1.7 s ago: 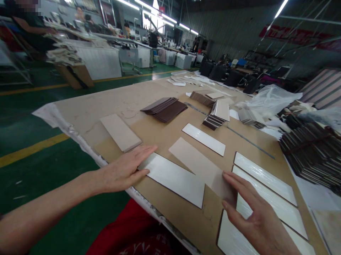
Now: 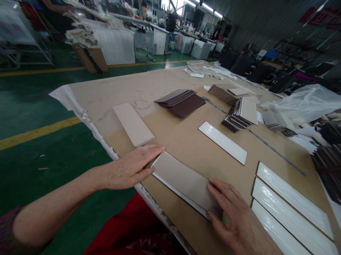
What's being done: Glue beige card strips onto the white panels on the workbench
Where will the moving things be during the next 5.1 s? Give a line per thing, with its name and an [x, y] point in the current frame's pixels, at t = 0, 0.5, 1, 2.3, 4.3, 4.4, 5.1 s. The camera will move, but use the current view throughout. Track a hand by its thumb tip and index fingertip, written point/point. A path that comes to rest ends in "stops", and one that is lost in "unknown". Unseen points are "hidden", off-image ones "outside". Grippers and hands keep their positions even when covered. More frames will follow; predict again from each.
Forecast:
beige card strip: [185, 182] [183, 180] [178, 178] [184, 182] [255, 103] [252, 109] [252, 109]
white panel with dark edge: [181, 188] [181, 185] [175, 181] [182, 184] [255, 104] [252, 110] [252, 110]
left hand: [152, 168]/[166, 149] [153, 168]/[167, 158] [153, 168]/[166, 159] [158, 197]/[170, 173] unknown
right hand: [215, 209]/[205, 187] [213, 208]/[203, 187] [211, 214]/[204, 189] [202, 234]/[207, 199] [255, 118]/[249, 113] [254, 119]/[250, 108] [238, 189]/[225, 176]

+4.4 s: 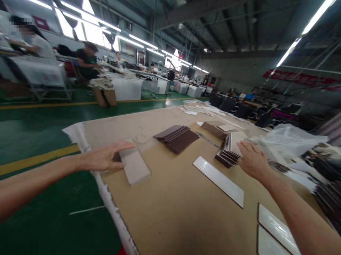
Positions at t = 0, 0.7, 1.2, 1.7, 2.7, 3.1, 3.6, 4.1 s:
beige card strip: [133, 162] [133, 156] [164, 186] [285, 199] [297, 241] outside [187, 248] [183, 244]
white panel with dark edge: [219, 181] [219, 181] [219, 181] [219, 181] [207, 211] outside outside [177, 254]
left hand: [123, 162]/[134, 147] [121, 159]/[139, 150] [153, 197]/[171, 177] [200, 177]/[207, 160] [194, 213]/[209, 185] [153, 234]/[165, 188] [147, 228]/[158, 184] [151, 219]/[160, 186]
right hand: [238, 154]/[234, 145] [231, 238]/[217, 221] [185, 241]/[188, 196] outside/[286, 229] outside outside outside outside/[207, 252]

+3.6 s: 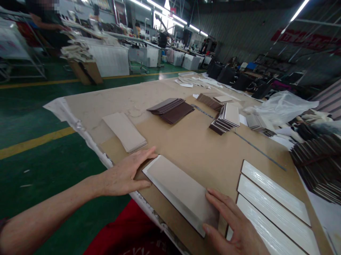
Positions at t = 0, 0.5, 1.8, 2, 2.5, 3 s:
beige card strip: [182, 191] [180, 189] [173, 185] [172, 186] [173, 185] [176, 188]
white panel with dark edge: [177, 196] [174, 195] [172, 189] [172, 189] [173, 187] [175, 191]
left hand: [149, 181]/[156, 148] [151, 174]/[158, 149] [151, 174]/[159, 167] [150, 175]/[159, 167] [149, 174]/[159, 169] [154, 188]/[165, 176]
right hand: [209, 221]/[205, 195] [202, 216]/[199, 194] [198, 225]/[196, 198] [197, 226]/[195, 199] [189, 228]/[193, 200] [182, 246]/[189, 207]

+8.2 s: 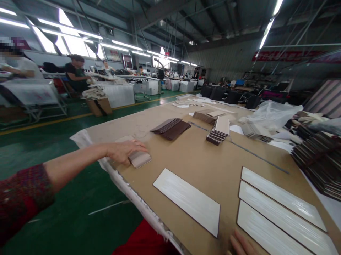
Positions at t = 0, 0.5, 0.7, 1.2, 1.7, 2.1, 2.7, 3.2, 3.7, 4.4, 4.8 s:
beige card strip: [134, 152] [135, 153] [132, 150] [171, 204] [220, 185] [220, 191] [190, 204] [189, 204] [188, 204] [185, 203] [183, 203]
white panel with dark edge: [188, 200] [188, 200] [188, 200] [188, 200] [188, 200] [185, 199] [188, 212] [187, 212] [187, 210] [184, 207] [182, 206]
left hand: [128, 160]/[148, 153] [128, 157]/[146, 151] [130, 152]/[145, 147] [177, 231]/[206, 217] [179, 201]/[193, 171] [165, 193]/[174, 169] [158, 192]/[168, 169] [159, 192]/[169, 170] [160, 191]/[169, 172] [160, 191]/[170, 179] [160, 192]/[170, 179]

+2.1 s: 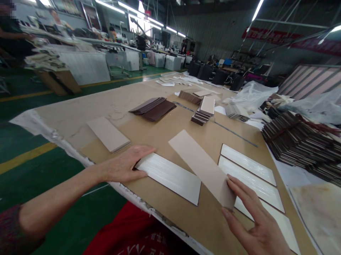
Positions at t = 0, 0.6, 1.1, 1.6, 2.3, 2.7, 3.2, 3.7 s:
beige card strip: [202, 167] [173, 181] [172, 181] [171, 182] [169, 180] [167, 180] stops
white panel with dark edge: [169, 177] [171, 188] [171, 188] [171, 186] [168, 184] [166, 183] stops
left hand: [148, 174]/[157, 150] [140, 174]/[150, 151] [141, 174]/[151, 152] [142, 173]/[152, 154] [142, 173]/[153, 160] [142, 174]/[153, 160] [142, 172]/[153, 160] [143, 177]/[156, 165]
right hand: [227, 205]/[228, 181] [202, 202]/[196, 182] [200, 203]/[194, 182] [199, 204]/[192, 183] [197, 208]/[191, 185] [198, 211]/[191, 187] [198, 212]/[191, 187] [191, 209]/[187, 187]

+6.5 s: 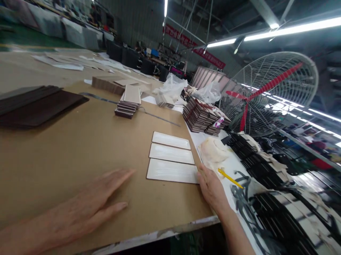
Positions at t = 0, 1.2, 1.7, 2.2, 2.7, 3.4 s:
beige card strip: hidden outside outside outside [100, 163] [106, 192]
white panel with dark edge: [173, 171] [94, 204] [94, 204] [94, 204] [94, 204] [108, 200]
left hand: [117, 202]/[130, 172] outside outside outside/[9, 168] [41, 203]/[59, 152] [49, 222]/[58, 176]

